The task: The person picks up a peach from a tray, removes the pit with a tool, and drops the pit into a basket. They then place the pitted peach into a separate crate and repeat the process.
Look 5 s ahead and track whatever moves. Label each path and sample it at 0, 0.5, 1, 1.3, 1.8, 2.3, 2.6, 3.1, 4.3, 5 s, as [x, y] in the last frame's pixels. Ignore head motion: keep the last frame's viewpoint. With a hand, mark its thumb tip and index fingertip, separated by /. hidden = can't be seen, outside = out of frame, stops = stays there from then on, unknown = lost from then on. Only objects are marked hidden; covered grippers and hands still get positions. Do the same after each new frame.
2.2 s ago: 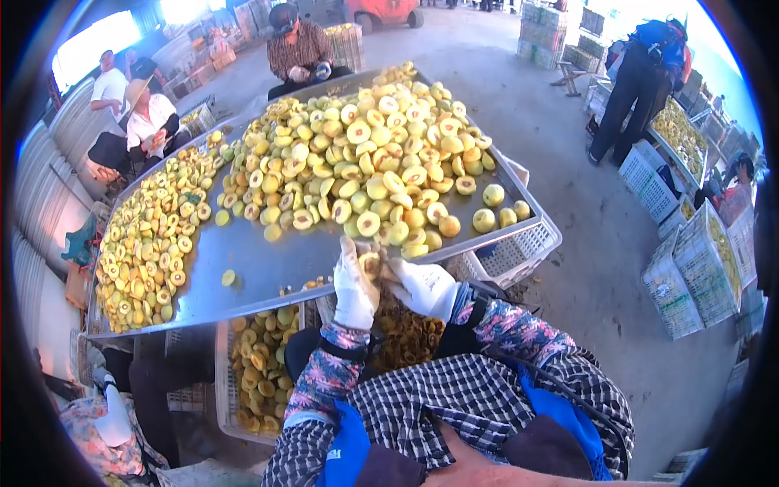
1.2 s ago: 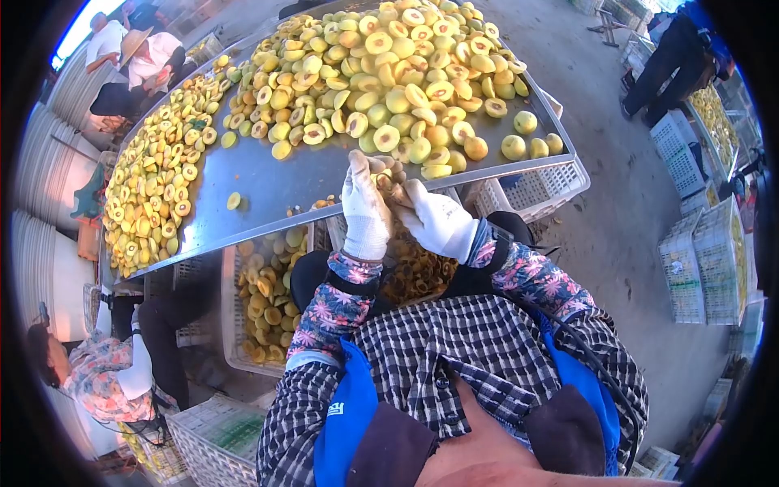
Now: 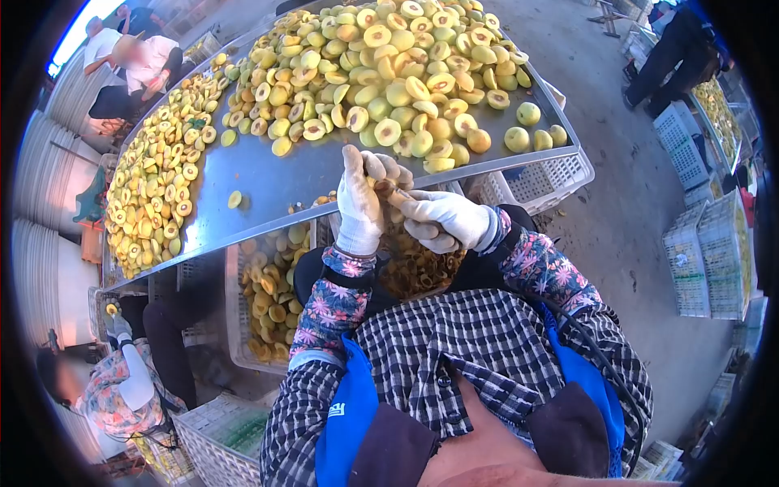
wooden-handled pitting tool: [399, 197] [416, 205] [402, 236] [421, 232] [429, 232] [430, 196] [427, 185] [427, 203] [429, 250] [435, 246]
small yellow peach half: [381, 186] [373, 187] [312, 209] hidden hidden hidden hidden hidden hidden hidden
yellow peach half: [421, 144] [421, 144] [421, 144] [421, 144] [369, 118] [405, 170] [408, 171] [428, 186] [299, 210] hidden
left hand: [343, 148]/[374, 174] [329, 165]/[364, 167] [286, 185]/[305, 189] [313, 179]/[303, 165] [379, 143]/[372, 118] [393, 171]/[406, 162] [375, 150]/[400, 150] [415, 179]/[424, 173] [297, 209]/[288, 191] [375, 140]/[372, 137]
right hand: [403, 202]/[396, 216] [426, 209]/[415, 229] [409, 251]/[410, 250] [428, 243]/[423, 244] [427, 246]/[428, 240] [431, 218]/[430, 205] [425, 206]/[436, 187] [422, 224]/[423, 218] [435, 262]/[441, 253] [435, 257]/[442, 249]

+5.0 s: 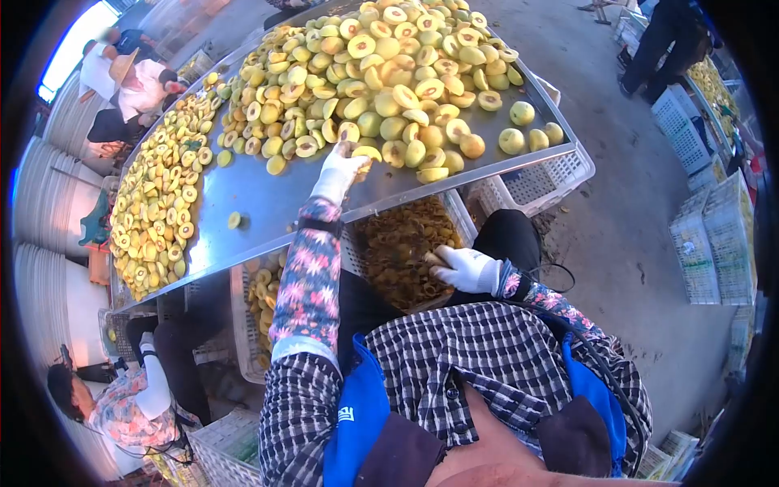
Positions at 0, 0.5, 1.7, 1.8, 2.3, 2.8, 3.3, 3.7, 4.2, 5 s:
wooden-handled pitting tool: [433, 259] [380, 197] [414, 228] [413, 220] [430, 230] [436, 244] [429, 186] [416, 180] [395, 208] [408, 216]
ripe orange-yellow peach half: [364, 158] [357, 190] [367, 188] [368, 189] hidden hidden hidden hidden hidden hidden
yellow peach half: [393, 153] [393, 153] [393, 153] [393, 153] [393, 153] [398, 173] [404, 199] [382, 199] [379, 195] [398, 203]
left hand: [367, 154]/[364, 150] [337, 172]/[354, 162] [347, 167]/[366, 160] [348, 169]/[368, 163] [275, 232]/[256, 217] [404, 164]/[384, 143] [413, 217]/[391, 173] [350, 179]/[376, 171] [351, 183]/[366, 172] [388, 189]/[393, 181]
right hand: [434, 271]/[441, 261] [382, 217]/[395, 204] [419, 248]/[415, 242] [414, 235]/[415, 232] [432, 248]/[439, 244] [435, 257]/[438, 253] [419, 202]/[415, 187] [411, 198]/[410, 182] [397, 224]/[407, 210] [408, 231]/[404, 222]

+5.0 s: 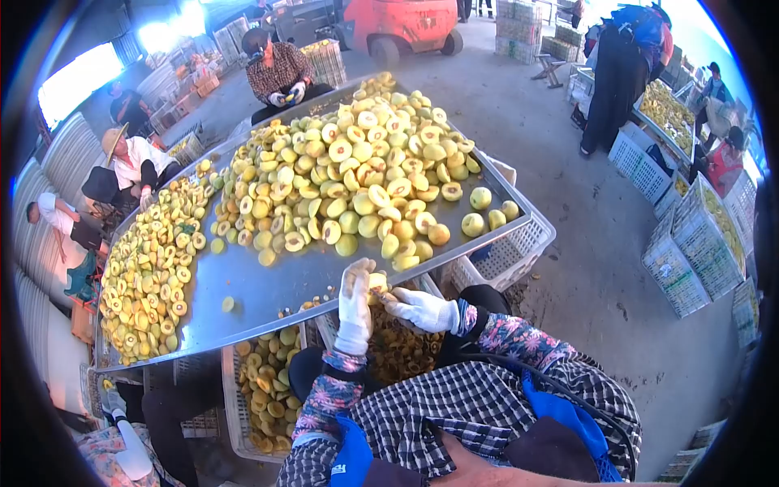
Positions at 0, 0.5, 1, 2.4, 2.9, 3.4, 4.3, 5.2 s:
wooden-handled pitting tool: [386, 297] [390, 304] [387, 305] [408, 346] [399, 318] [369, 282] [388, 303] [403, 330]
greenish-yellow peach half: [347, 245] [347, 245] [347, 245] hidden [327, 252] [352, 274] [375, 291] [322, 315]
left hand: [367, 275]/[371, 269] [376, 278]/[384, 280] [365, 276]/[375, 279] [359, 251]/[353, 235] [313, 240]/[328, 237] [323, 262]/[348, 253] [366, 267]/[381, 274] [316, 302]/[318, 302]
right hand: [386, 309]/[383, 303] [389, 313]/[392, 312] [384, 308]/[383, 318] [414, 358]/[413, 348] [407, 331]/[403, 322] [372, 296]/[381, 283] [388, 317]/[386, 304] [410, 339]/[409, 344]

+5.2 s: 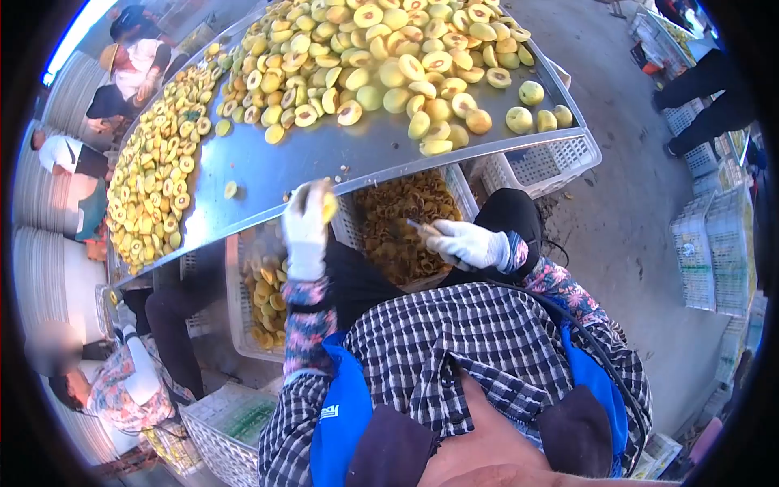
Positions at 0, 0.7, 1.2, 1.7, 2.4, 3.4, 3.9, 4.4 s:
wooden-handled pitting tool: [424, 230] [437, 243] [441, 183] [436, 183] [428, 182] [431, 237] [428, 244] [433, 204]
yellow peach half: [419, 125] [402, 134] [382, 145] [389, 163] [435, 177] hidden hidden hidden
left hand: [322, 189]/[326, 188] [416, 131]/[432, 116] [358, 145]/[385, 119] [382, 162]/[392, 140] [436, 174]/[433, 148] [315, 181]/[315, 182] [406, 134]/[399, 114] [371, 117]/[383, 111]
right hand: [431, 244]/[428, 247] [436, 259]/[434, 251] [439, 204]/[436, 186] [400, 195]/[398, 184] [424, 207]/[423, 190] [436, 251]/[442, 241] [432, 257]/[436, 244] [437, 226]/[430, 213]

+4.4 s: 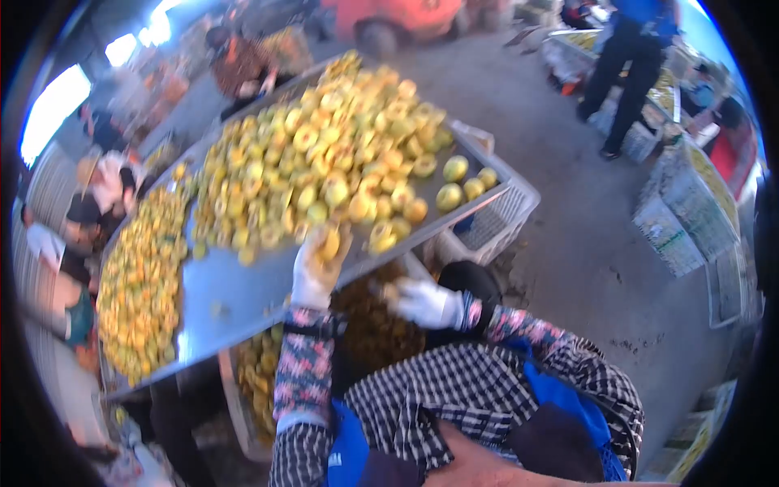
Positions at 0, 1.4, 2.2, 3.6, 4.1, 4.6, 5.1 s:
wooden-handled pitting tool: [388, 292] [368, 282] [394, 317] [351, 258] [359, 267] [369, 254] [354, 272]
yellow peach half: [327, 242] [359, 268] hidden hidden hidden hidden hidden
large yellow peach half: [381, 233] [381, 233] [381, 233] [324, 256] [341, 260] [337, 259] [336, 267]
left hand: [319, 232]/[327, 225] [340, 248]/[356, 249] [352, 241]/[347, 235] [292, 247]/[319, 232] [315, 249]/[334, 237] [307, 253]/[329, 239] [300, 259]/[329, 245]
right hand: [396, 310]/[388, 300] [375, 275]/[377, 299] [397, 326]/[403, 322] [356, 276]/[363, 259] [365, 283]/[366, 260] [369, 282]/[370, 261] [360, 288]/[365, 266]

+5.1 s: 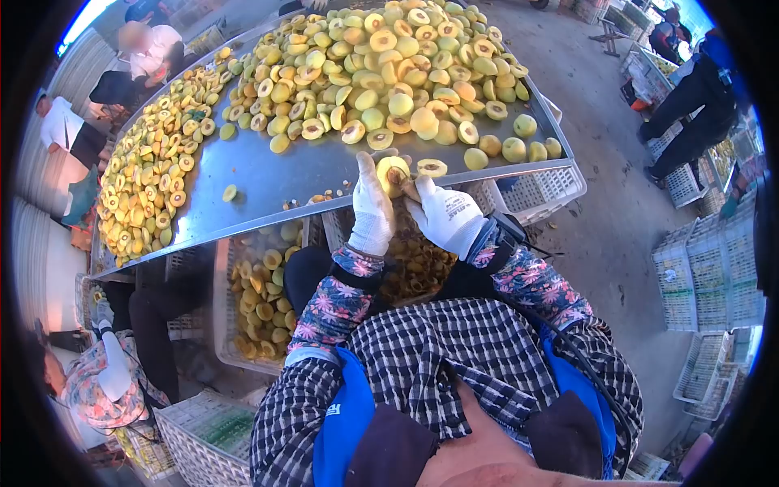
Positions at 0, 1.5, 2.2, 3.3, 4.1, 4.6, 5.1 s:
wooden-handled pitting tool: [408, 187] [418, 226] [424, 242] [429, 237] [416, 199] [417, 210] [419, 217]
large yellow peach half: [392, 175] [414, 211] [340, 206] hidden hidden hidden hidden
yellow peach half: [431, 167] [431, 167] [431, 167] hidden [399, 186] [405, 192] [404, 201]
left hand: [355, 156]/[389, 151] [410, 177]/[417, 193] [313, 191]/[327, 186] [418, 134]/[422, 129] [370, 164]/[394, 163] [387, 170]/[404, 169] [392, 164]/[415, 184]
right hand: [410, 206]/[420, 185] [425, 224]/[422, 251] [431, 243]/[424, 264] [426, 250]/[427, 240] [416, 219]/[425, 199] [415, 227]/[420, 218] [422, 223]/[417, 243]

